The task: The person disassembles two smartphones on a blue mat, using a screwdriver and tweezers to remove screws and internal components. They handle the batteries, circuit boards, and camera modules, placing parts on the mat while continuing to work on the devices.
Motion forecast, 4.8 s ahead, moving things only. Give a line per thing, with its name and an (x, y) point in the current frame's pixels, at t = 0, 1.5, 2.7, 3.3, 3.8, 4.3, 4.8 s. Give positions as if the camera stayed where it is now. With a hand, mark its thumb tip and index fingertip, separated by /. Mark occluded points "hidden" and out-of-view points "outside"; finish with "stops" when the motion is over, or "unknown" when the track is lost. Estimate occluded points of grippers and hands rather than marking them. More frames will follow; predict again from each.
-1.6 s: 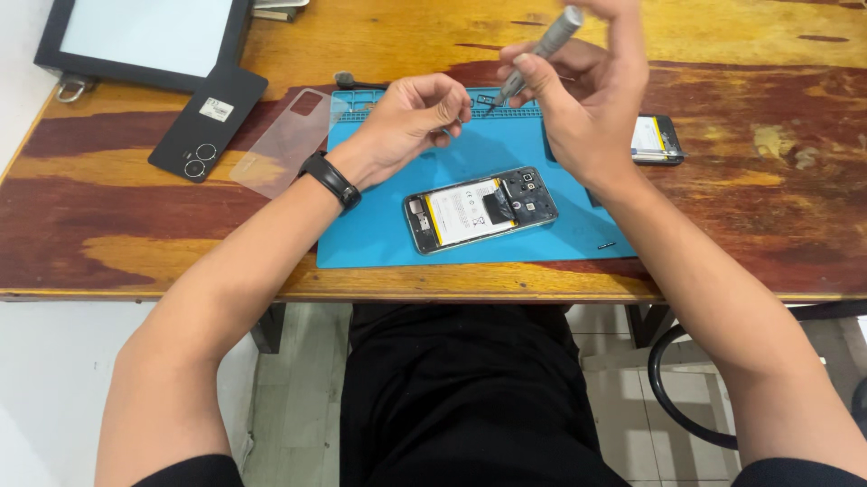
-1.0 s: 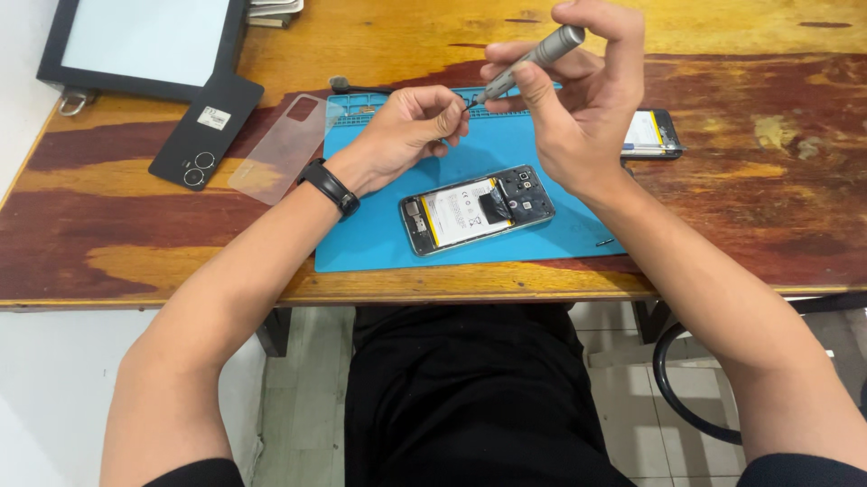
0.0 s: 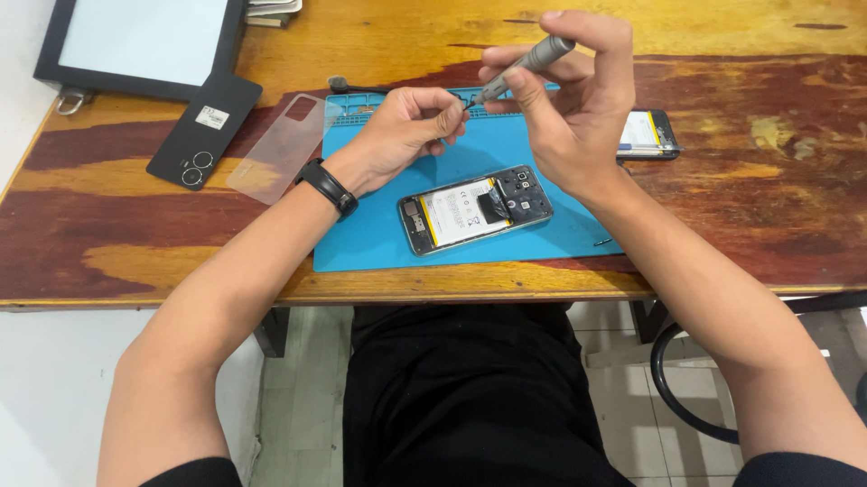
gray precision screwdriver: (522, 70) (504, 118) (498, 121) stops
left hand: (457, 109)/(462, 125) (488, 219)/(494, 178) (419, 133)/(387, 132) (430, 131)/(431, 112) (430, 124)/(421, 118) (416, 101)/(422, 101) (420, 111)/(421, 108)
right hand: (511, 70)/(551, 23) (482, 114)/(502, 71) (492, 81)/(503, 95) (487, 86)/(503, 95) stops

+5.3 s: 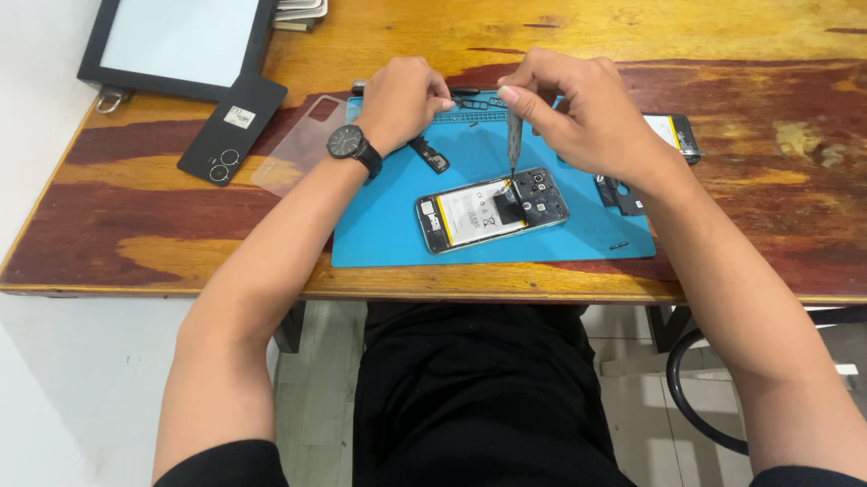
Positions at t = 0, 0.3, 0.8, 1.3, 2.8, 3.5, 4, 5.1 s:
gray precision screwdriver: (515, 127) (515, 128) (516, 127) (516, 126) (513, 129) (518, 130) (523, 122) (522, 108)
left hand: (448, 104)/(444, 101) (463, 138)/(457, 128) (457, 122)/(459, 112) (453, 120)/(452, 117) (452, 122)/(453, 117) (450, 128)/(447, 106) (463, 100)/(460, 107) (454, 153)/(451, 138)
right hand: (502, 95)/(514, 96) (505, 98)/(514, 98) (504, 96)/(513, 95) (504, 99)/(513, 98) (501, 99)/(513, 99) (500, 123)/(528, 95) (505, 104)/(538, 83) (505, 93)/(532, 73)

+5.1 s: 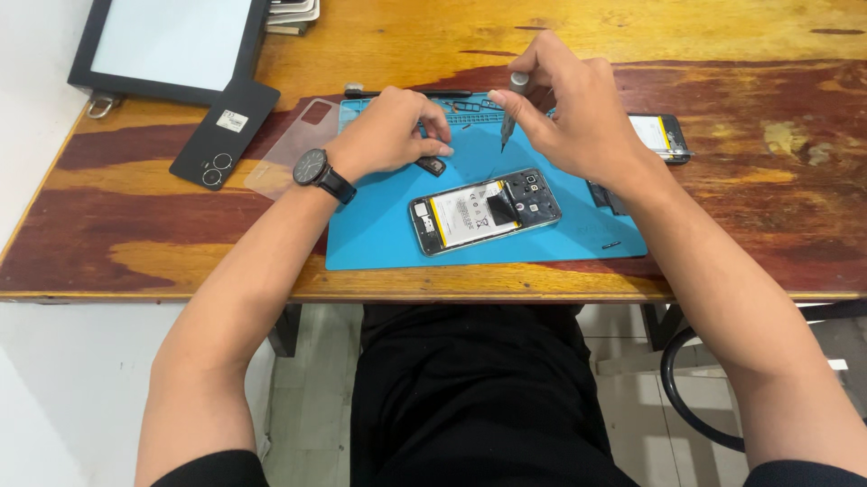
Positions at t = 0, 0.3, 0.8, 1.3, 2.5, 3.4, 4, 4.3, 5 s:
gray precision screwdriver: (512, 110) (511, 110) (512, 104) (524, 72) (534, 64) (511, 83) (511, 83) (510, 83) (521, 77)
left hand: (446, 155)/(444, 141) (445, 152)/(443, 148) (461, 120)/(450, 131) (464, 115)/(462, 133) (462, 98)/(462, 118) (453, 78)/(450, 102) (455, 78)/(452, 104) (455, 80)/(452, 105) (460, 84)/(456, 111)
right hand: (495, 96)/(521, 75) (495, 97)/(520, 77) (498, 90)/(528, 72) (529, 55)/(560, 45) (537, 48)/(574, 38) (511, 79)/(547, 66) (511, 81)/(545, 66) (509, 82)/(545, 67) (524, 68)/(558, 53)

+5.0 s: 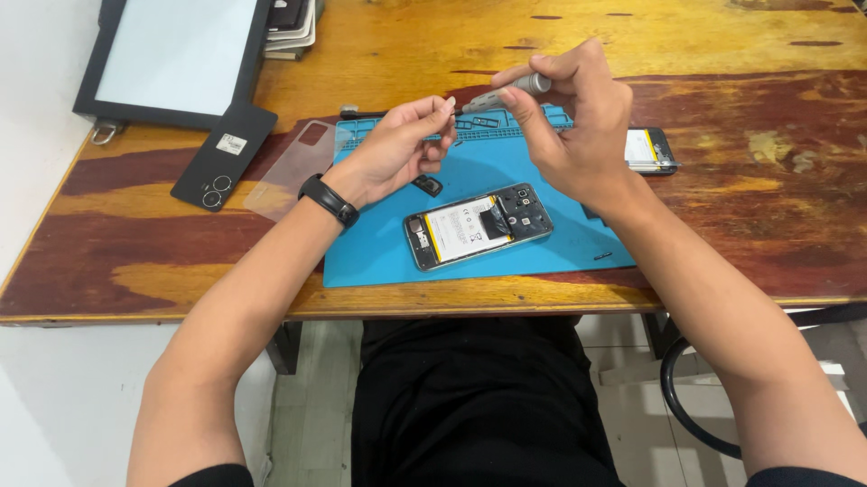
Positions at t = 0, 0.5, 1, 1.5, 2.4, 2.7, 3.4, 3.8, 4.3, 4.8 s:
gray precision screwdriver: (505, 95) (517, 94) (529, 118) (528, 149) (529, 177) (530, 181) (527, 185) (535, 180) stops
left hand: (449, 101)/(445, 127) (468, 125)/(468, 138) (507, 232)/(507, 178) (502, 267)/(513, 206) (499, 291)/(516, 231) (496, 290)/(514, 232) (447, 144)/(449, 135) (429, 132)/(432, 126) (442, 153)/(436, 148) (454, 124)/(442, 132)
right hand: (508, 86)/(539, 72) (524, 77)/(554, 56) (518, 98)/(544, 66) (515, 137)/(534, 103) (519, 168)/(533, 144) (521, 177)/(541, 154) (546, 190)/(534, 162) (550, 182)/(536, 151) (554, 192)/(541, 158) (542, 196)/(542, 161)

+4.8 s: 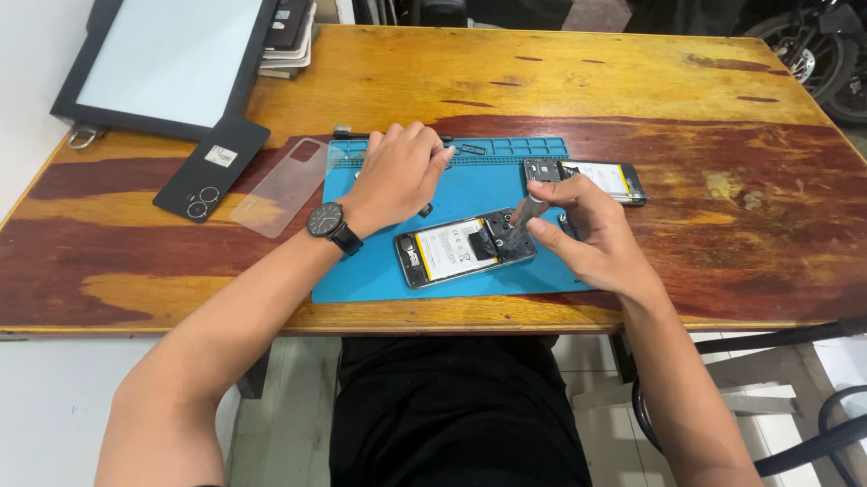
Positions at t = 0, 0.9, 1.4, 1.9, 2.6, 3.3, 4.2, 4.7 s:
gray precision screwdriver: (527, 215) (542, 203) (561, 190) (560, 191) (563, 193) (558, 190) (523, 205) (516, 204)
left hand: (448, 154)/(435, 162) (485, 168)/(478, 186) (496, 181)/(490, 206) (498, 185)/(491, 211) (498, 182)/(492, 209) (502, 196)/(498, 210) (499, 195)/(496, 224) (431, 182)/(427, 173)
right hand: (531, 228)/(533, 195) (534, 214)/(564, 184) (560, 196)/(613, 182) (559, 199)/(611, 183) (561, 199)/(615, 186) (558, 196)/(605, 181) (518, 209)/(533, 173) (531, 222)/(531, 177)

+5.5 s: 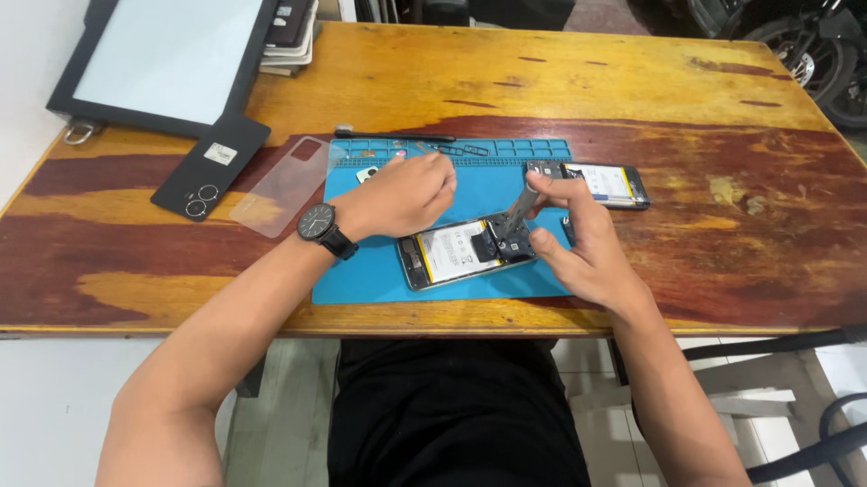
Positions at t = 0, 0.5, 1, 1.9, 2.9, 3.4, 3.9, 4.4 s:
gray precision screwdriver: (523, 206) (539, 196) (555, 190) (564, 188) (573, 198) stops
left hand: (451, 186)/(441, 188) (480, 194)/(467, 193) (479, 175)/(477, 197) (496, 199)/(496, 205) (497, 212)/(496, 221) stops
right hand: (524, 232)/(531, 179) (528, 213)/(552, 168) (545, 198)/(582, 157) (559, 194)/(606, 159) (567, 204)/(629, 180) (565, 204)/(624, 179) stops

